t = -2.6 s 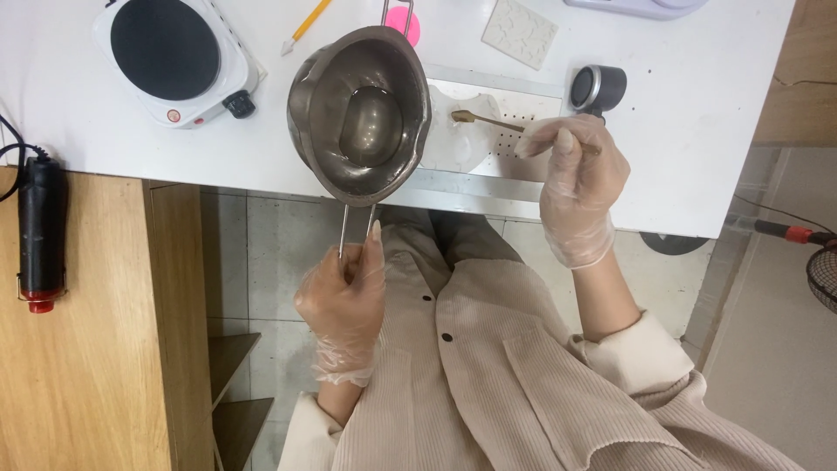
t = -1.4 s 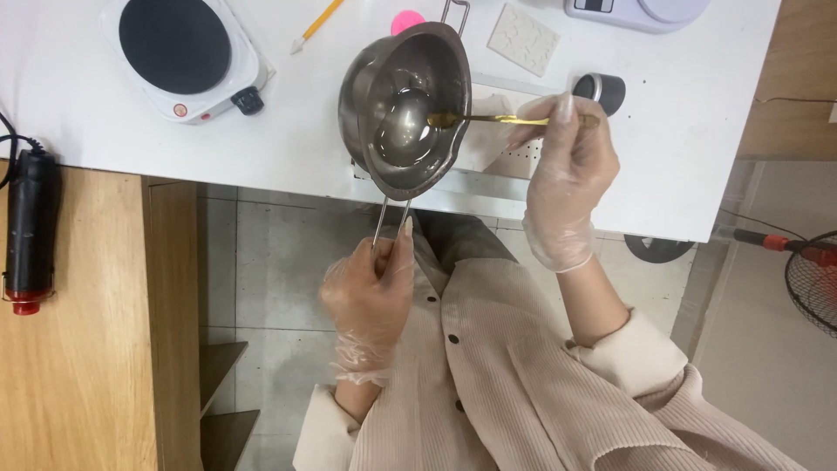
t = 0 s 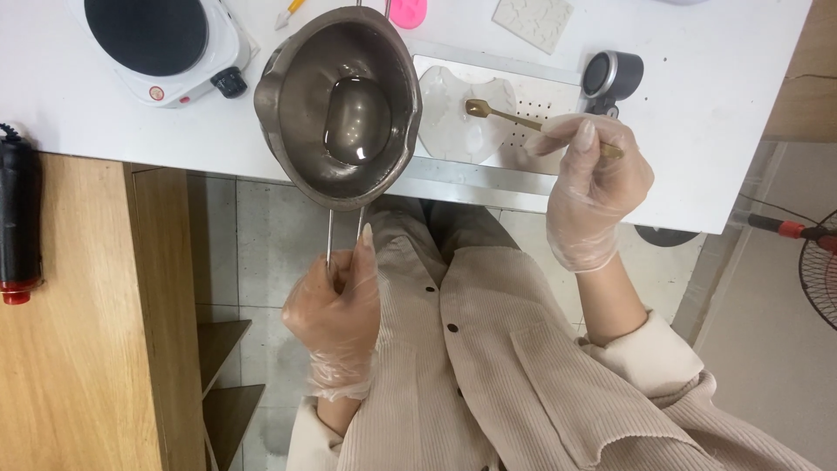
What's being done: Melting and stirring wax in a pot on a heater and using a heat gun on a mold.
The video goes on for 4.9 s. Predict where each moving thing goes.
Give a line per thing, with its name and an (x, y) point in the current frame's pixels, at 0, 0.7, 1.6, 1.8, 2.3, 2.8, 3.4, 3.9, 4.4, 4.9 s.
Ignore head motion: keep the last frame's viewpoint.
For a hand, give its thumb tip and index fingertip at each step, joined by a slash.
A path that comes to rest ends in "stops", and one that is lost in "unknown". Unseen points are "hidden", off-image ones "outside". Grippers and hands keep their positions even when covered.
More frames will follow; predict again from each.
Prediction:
long thin gold spoon: (539, 127) (528, 136) (536, 110) (535, 106) (524, 107) (514, 105) (529, 97) (524, 110) (515, 113) (516, 105)
right hand: (587, 127)/(572, 126) (549, 140)/(547, 145) (553, 95)/(553, 112) (553, 87)/(554, 108) (535, 89)/(549, 107) (517, 84)/(534, 100) (536, 70)/(547, 86) (537, 88)/(544, 106) (512, 94)/(536, 110) (528, 86)/(537, 107)

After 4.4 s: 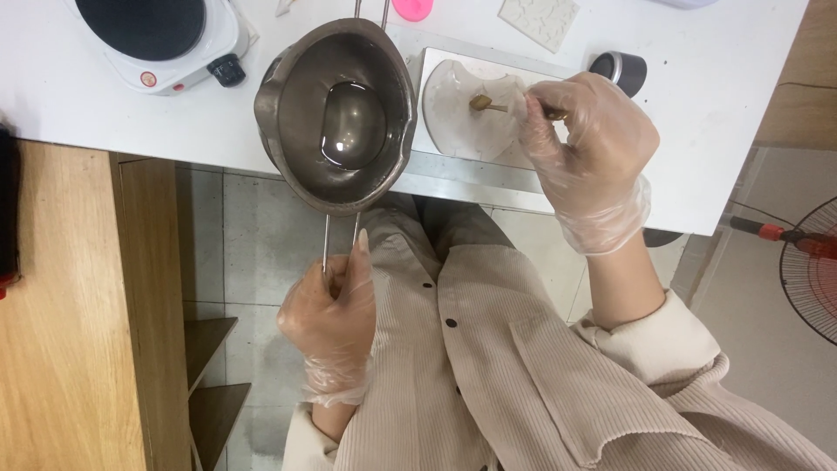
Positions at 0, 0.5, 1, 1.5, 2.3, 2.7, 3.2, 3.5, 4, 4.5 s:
long thin gold spoon: (518, 110) (520, 102) (526, 111) (532, 114) (538, 111) (542, 116) (531, 124) stops
right hand: (515, 91)/(539, 108) (532, 84)/(540, 104) (539, 89)/(550, 105) (536, 91)/(556, 117) (541, 95)/(558, 112) (560, 99)/(564, 123) (539, 115)/(548, 124) (531, 117)/(544, 123) stops

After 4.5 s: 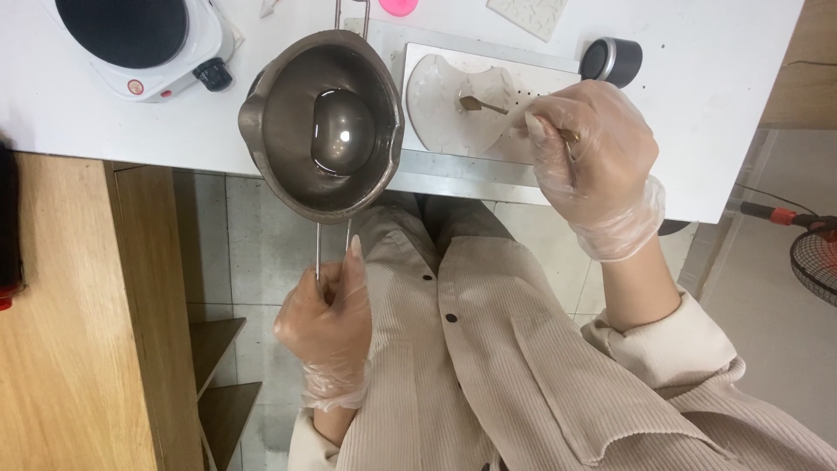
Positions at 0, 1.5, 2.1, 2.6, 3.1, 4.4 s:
right hand: (517, 113)/(532, 115) (535, 102)/(541, 105) (519, 110)/(535, 111) (521, 114)/(532, 112) (515, 112)/(533, 113) (513, 113)/(535, 112)

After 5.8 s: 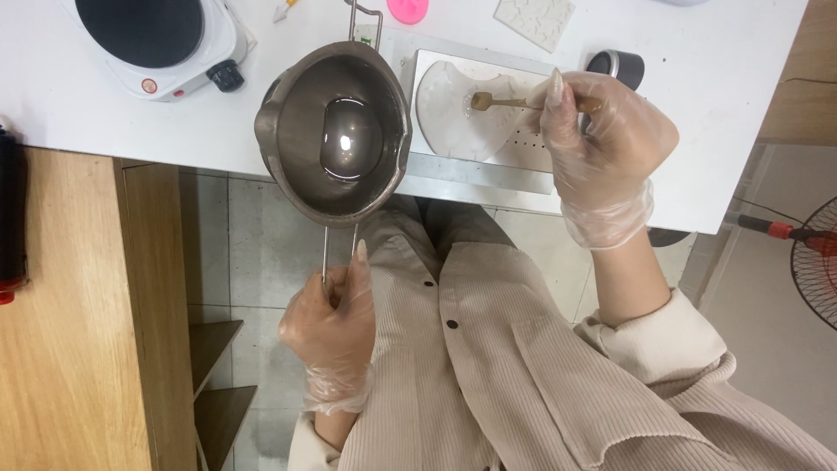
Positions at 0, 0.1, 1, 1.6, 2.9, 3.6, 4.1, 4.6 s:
long thin gold spoon: (534, 103) (532, 102) (533, 88) (533, 87) (524, 98) (525, 96) (539, 92) (591, 82)
right hand: (552, 79)/(554, 91) (551, 86)/(552, 95) (553, 63)/(552, 81) (550, 59)/(551, 77) (525, 83)/(535, 97) (531, 81)/(543, 92) (558, 81)/(557, 96) (634, 77)/(610, 76)

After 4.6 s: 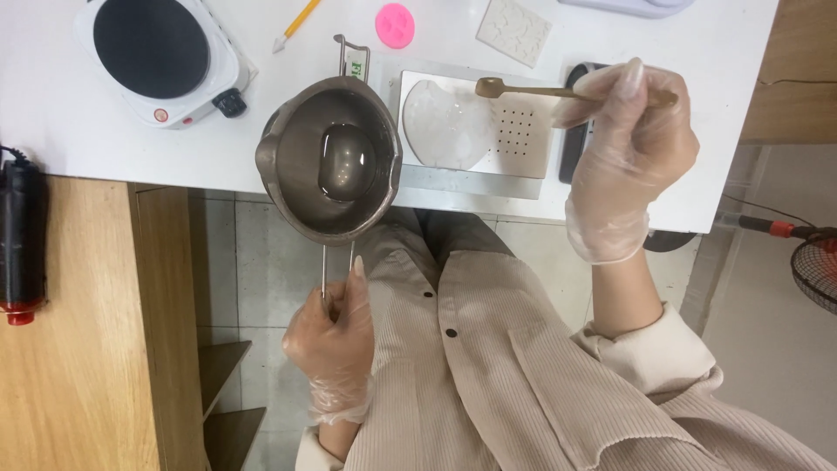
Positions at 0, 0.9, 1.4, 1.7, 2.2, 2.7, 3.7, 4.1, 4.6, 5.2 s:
steel melting pot with wire handle: (330, 161) (342, 167) (371, 134) (384, 97) (358, 65) (350, 55) (382, 52) (386, 46) (373, 38) (358, 62)
long thin gold spoon: (573, 93) (547, 106) (467, 137) (458, 112) (501, 79) (520, 83) (468, 66) (472, 64) (505, 74) (503, 112)
left hand: (358, 268)/(348, 304) (359, 284)/(350, 307) (380, 254)/(363, 283) (388, 221)/(368, 248) (367, 186)/(353, 217) (362, 179)/(347, 211) (382, 174)/(366, 201) (382, 169)/(367, 194) (373, 161)/(360, 187) (373, 184)/(359, 214)
right hand: (612, 87)/(592, 86) (617, 112)/(571, 104) (532, 114)/(493, 120) (523, 72)/(484, 94) (561, 49)/(520, 72) (578, 66)/(542, 76) (523, 40)/(491, 53) (535, 35)/(500, 54) (564, 47)/(528, 67) (515, 110)/(514, 114)

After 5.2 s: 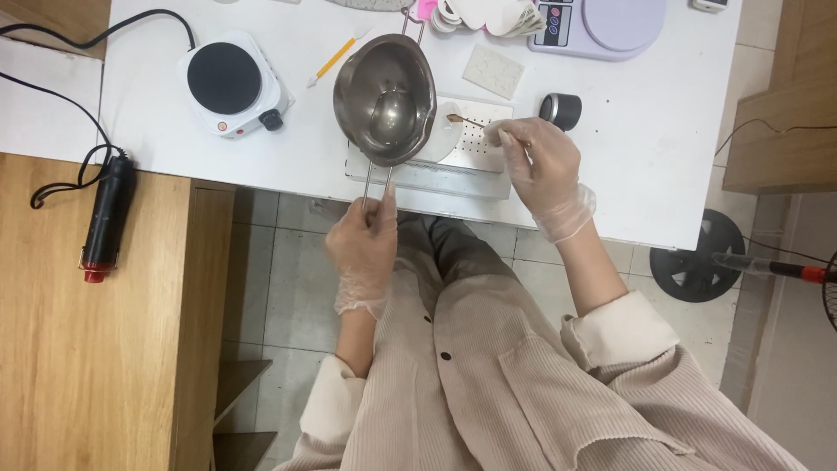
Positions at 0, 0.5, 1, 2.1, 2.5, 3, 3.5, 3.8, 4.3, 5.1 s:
steel melting pot with wire handle: (385, 101) (359, 145) (356, 148) (359, 154) stops
long thin gold spoon: (490, 130) (517, 128) (493, 138) (478, 146) (473, 150) (484, 148) stops
left hand: (393, 193)/(381, 219) (376, 237)/(370, 260) (375, 239)/(367, 263) (377, 246)/(369, 267) stops
right hand: (499, 127)/(500, 131) (555, 112)/(540, 119) (507, 126)/(506, 137) (483, 137)/(493, 146) (468, 150)/(482, 150) (485, 140)/(495, 150) (483, 141)/(494, 150) (484, 146)/(496, 153) stops

